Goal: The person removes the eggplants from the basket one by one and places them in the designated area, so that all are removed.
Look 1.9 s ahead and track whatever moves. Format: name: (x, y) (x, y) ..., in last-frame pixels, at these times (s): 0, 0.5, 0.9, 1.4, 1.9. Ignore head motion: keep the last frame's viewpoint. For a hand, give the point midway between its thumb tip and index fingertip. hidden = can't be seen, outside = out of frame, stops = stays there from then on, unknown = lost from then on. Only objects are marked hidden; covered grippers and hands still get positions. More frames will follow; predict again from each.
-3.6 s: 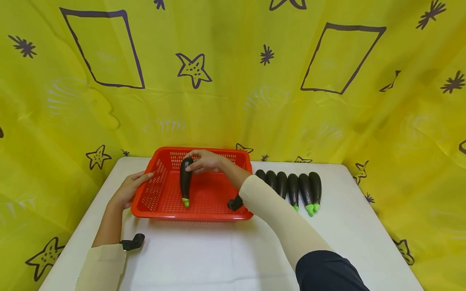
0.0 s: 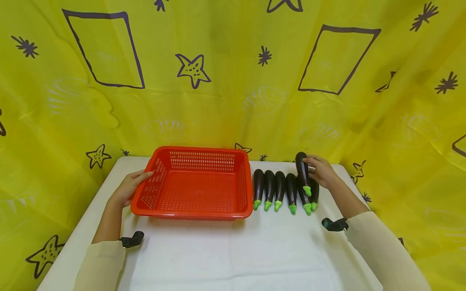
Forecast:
dark purple eggplant: (302, 171) (318, 177) (326, 182) (325, 188) (326, 189)
right hand: (308, 157) (323, 163) (330, 170) (330, 177) (328, 178)

